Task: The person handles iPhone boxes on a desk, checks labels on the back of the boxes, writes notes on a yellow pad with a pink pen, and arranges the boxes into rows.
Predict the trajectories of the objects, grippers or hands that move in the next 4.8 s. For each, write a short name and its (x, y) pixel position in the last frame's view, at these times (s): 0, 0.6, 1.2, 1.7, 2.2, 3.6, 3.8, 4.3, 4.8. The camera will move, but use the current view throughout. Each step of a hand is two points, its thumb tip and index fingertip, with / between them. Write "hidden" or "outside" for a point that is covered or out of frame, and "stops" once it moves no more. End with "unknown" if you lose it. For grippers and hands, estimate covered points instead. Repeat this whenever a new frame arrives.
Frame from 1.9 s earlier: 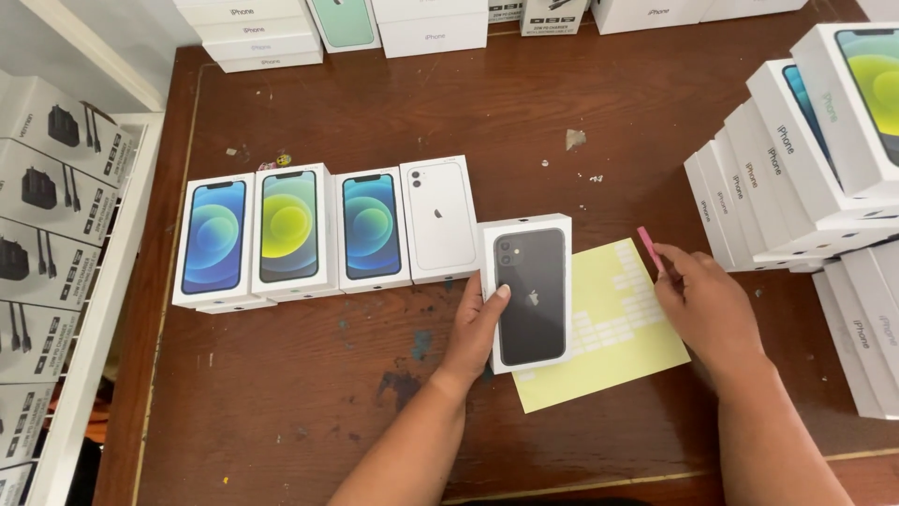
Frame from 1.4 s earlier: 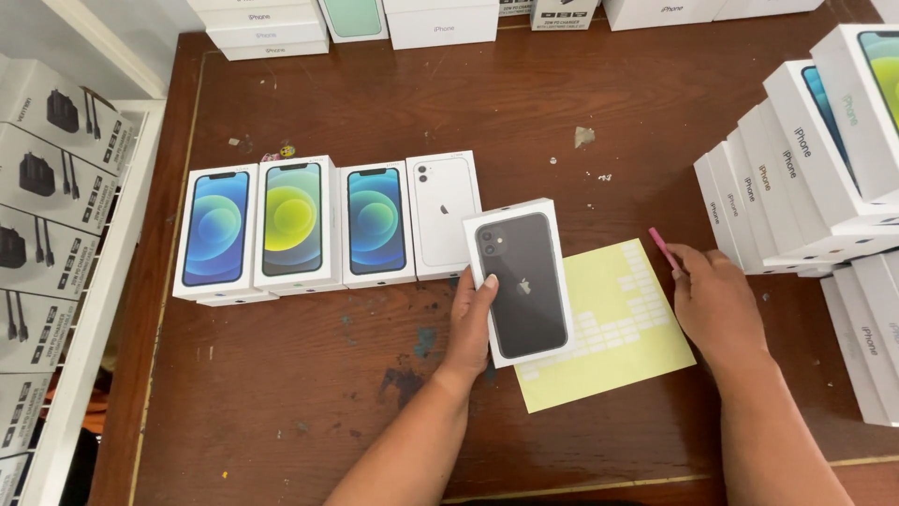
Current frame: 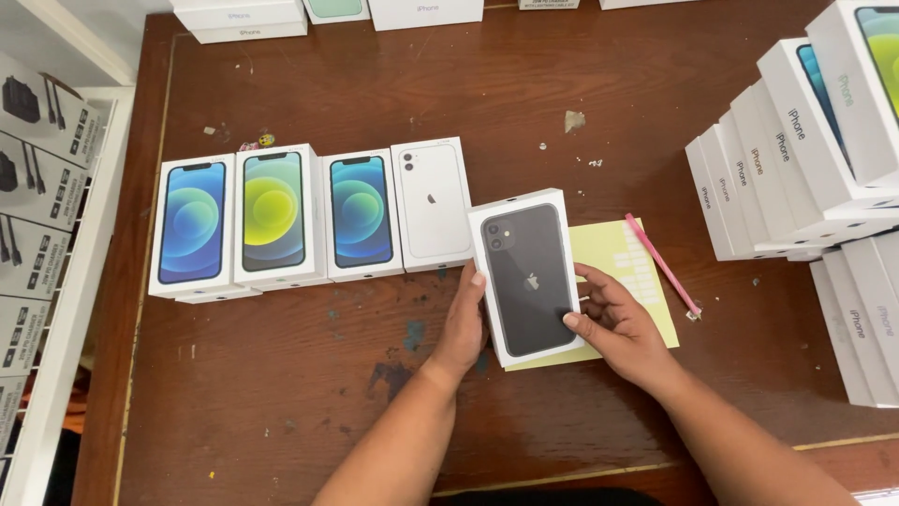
black iPhone 11 box: (528, 278) (567, 270) (567, 270) (554, 264) stops
left hand: (481, 270)/(487, 239) (526, 310)/(542, 252) (531, 308)/(507, 245) (524, 298)/(499, 236) (520, 295)/(499, 235) stops
right hand: (574, 320)/(575, 269) (615, 307)/(584, 259) (602, 321)/(608, 257) (581, 311)/(592, 250) (570, 320)/(586, 251) stops

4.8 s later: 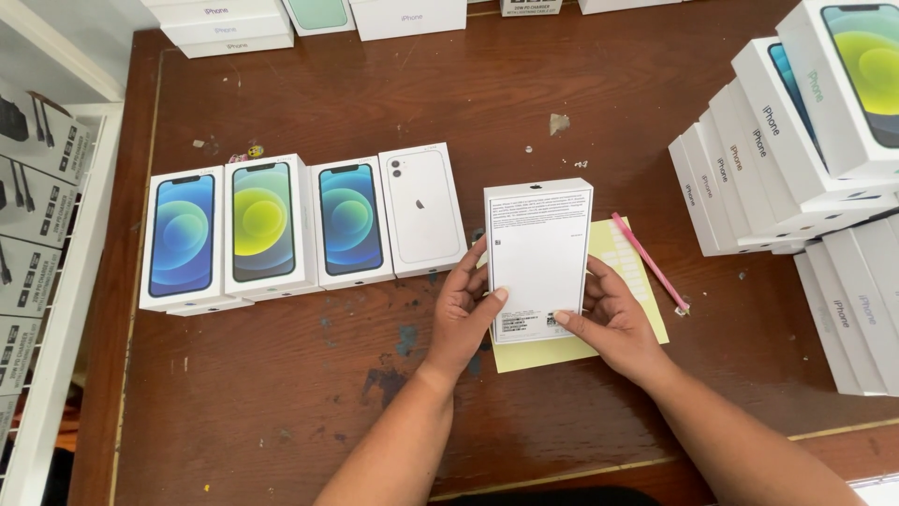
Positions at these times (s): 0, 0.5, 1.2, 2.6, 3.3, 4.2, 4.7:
black iPhone 11 box: (538, 263) (538, 263) (520, 259) (524, 271) (521, 291) (487, 272) (493, 289)
left hand: (505, 293)/(484, 237) (505, 294)/(484, 237) (549, 366)/(483, 241) (524, 316)/(498, 264) (513, 313)/(449, 258) (453, 278)/(464, 260) (453, 293)/(469, 261)
right hand: (559, 320)/(571, 254) (559, 320)/(572, 255) (544, 346)/(576, 286) (552, 328)/(559, 281) (555, 334)/(582, 307) (581, 315)/(593, 284) (671, 304)/(648, 270)

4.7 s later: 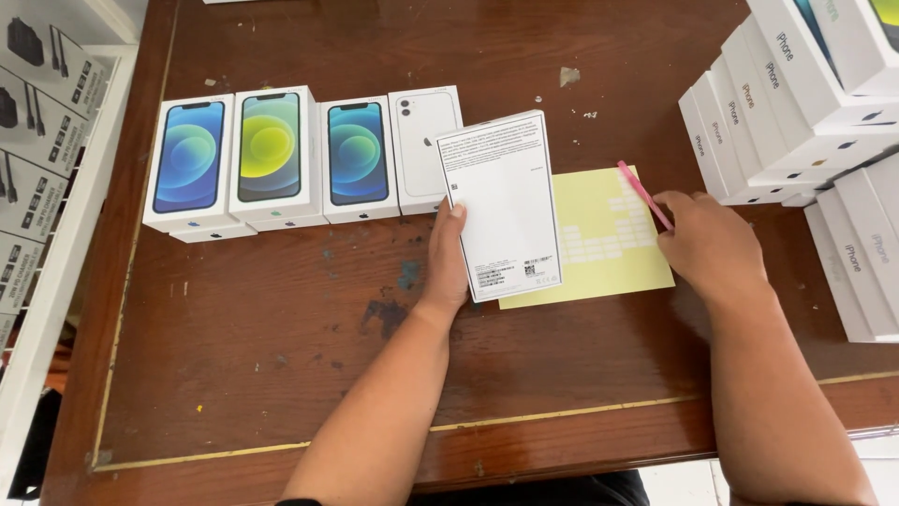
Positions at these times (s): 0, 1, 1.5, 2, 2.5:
black iPhone 11 box: (501, 208) (502, 211) (507, 212) (492, 200) (479, 196)
pink pen: (655, 208) (613, 232) (617, 237) (625, 239) (686, 202)
left hand: (461, 206)/(478, 182) (463, 204)/(459, 176) (472, 202)/(470, 175) (455, 191)/(450, 170) (446, 184)/(439, 171)
right hand: (681, 235)/(657, 208) (577, 248)/(586, 215) (591, 253)/(589, 223) (610, 251)/(598, 227) (603, 206)/(628, 210)

